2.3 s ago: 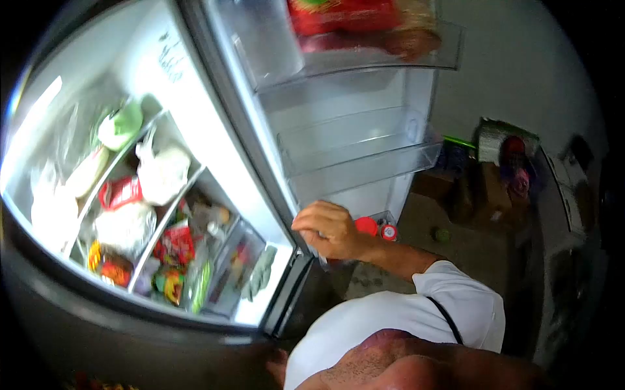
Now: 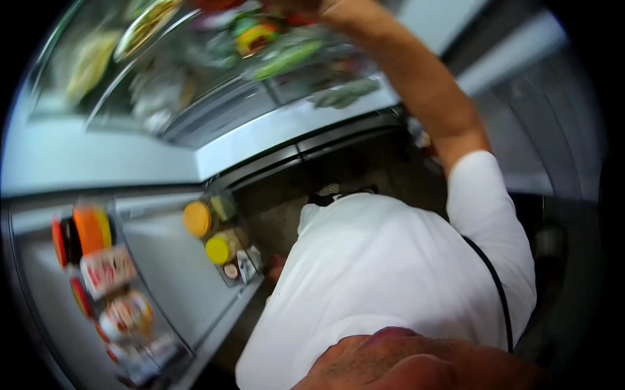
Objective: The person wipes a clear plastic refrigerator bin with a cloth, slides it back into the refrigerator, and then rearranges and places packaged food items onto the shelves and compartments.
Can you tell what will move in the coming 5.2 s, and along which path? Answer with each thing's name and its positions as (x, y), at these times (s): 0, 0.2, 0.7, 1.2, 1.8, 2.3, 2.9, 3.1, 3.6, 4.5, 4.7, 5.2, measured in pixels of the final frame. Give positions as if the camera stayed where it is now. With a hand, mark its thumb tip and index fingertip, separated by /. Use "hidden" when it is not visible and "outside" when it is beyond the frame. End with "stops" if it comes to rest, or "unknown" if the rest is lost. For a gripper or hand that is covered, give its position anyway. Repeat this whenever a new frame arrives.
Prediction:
chili sauce jar with yellow-red checkered lid: hidden (273, 63) (594, 275) (595, 195) (565, 128) (557, 127) stops
purple blackcurrant raisin bag: (239, 29) (239, 29) (239, 29) (239, 29) (239, 29) (239, 29) (224, 16) (228, 16) (232, 13) stops

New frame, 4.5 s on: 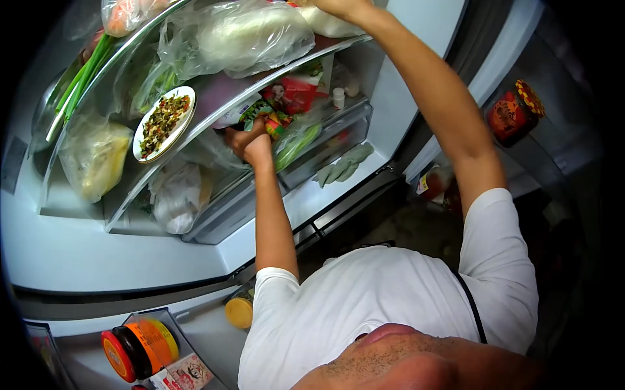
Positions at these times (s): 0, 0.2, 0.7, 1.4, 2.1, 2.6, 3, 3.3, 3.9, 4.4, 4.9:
red packet of brown snack with clear window: (329, 5) (333, 7) (418, 56) hidden hidden hidden hidden hidden hidden hidden hidden
red snack packet with green cartoon print: (291, 95) (291, 95) (291, 95) (291, 95) (291, 95) (291, 95) (291, 95) (291, 95) (312, 121) (396, 174) (454, 187)
purple blackcurrant raisin bag: (239, 109) (240, 109) (237, 108) (236, 109) (237, 110) (238, 110) (242, 107) (241, 105) (248, 154) (345, 174) (412, 162)
left hand: (260, 117)/(236, 126) (262, 116)/(238, 124) (261, 116)/(241, 125) (257, 114)/(234, 129) (258, 115)/(236, 130) (260, 116)/(243, 128) (259, 120)/(235, 121) (264, 118)/(238, 120) (271, 181)/(249, 166) (360, 210)/(344, 175) (424, 202)/(403, 169)
right hand: outside outside (452, 58)/(446, 38) unknown

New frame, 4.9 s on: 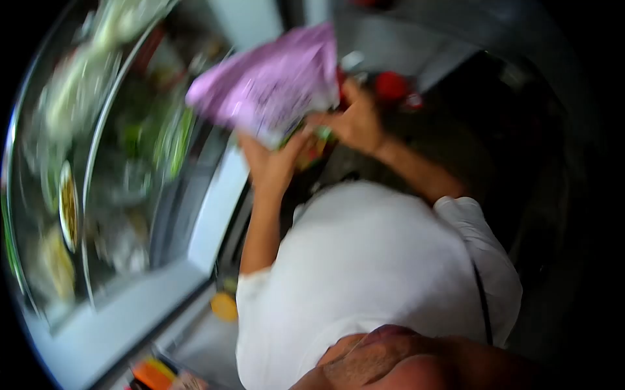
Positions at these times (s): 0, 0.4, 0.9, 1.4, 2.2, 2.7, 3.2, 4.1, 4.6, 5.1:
red snack packet with green cartoon print: (341, 90) (543, 78) (548, 33) outside outside outside outside stops
purple blackcurrant raisin bag: (273, 90) outside hidden hidden hidden hidden hidden (493, 12) (505, 14) (505, 14)
pink and white raisin bag: (178, 42) (178, 42) (178, 42) (178, 42) (178, 42) (178, 42) (178, 42) (178, 42) (178, 42) (157, 72)
left hand: (307, 126)/(265, 103) (440, 90)/(420, 29) unknown
right hand: (306, 119)/(318, 92) (480, 102)/(500, 36) unknown

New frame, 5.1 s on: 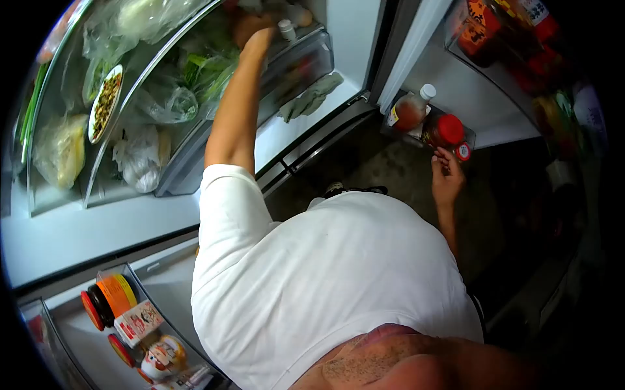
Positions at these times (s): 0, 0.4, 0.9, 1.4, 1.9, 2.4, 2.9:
pink and white raisin bag: (278, 14) (230, 28) (356, 86) (560, 262) hidden hidden hidden
left hand: (268, 11)/(250, 15) (217, 48)/(225, 47) (317, 116)/(324, 98) (499, 124)/(552, 96) unknown
right hand: (435, 158)/(439, 149) (416, 166)/(418, 159) (377, 132)/(377, 100) (542, 169)/(554, 148) unknown

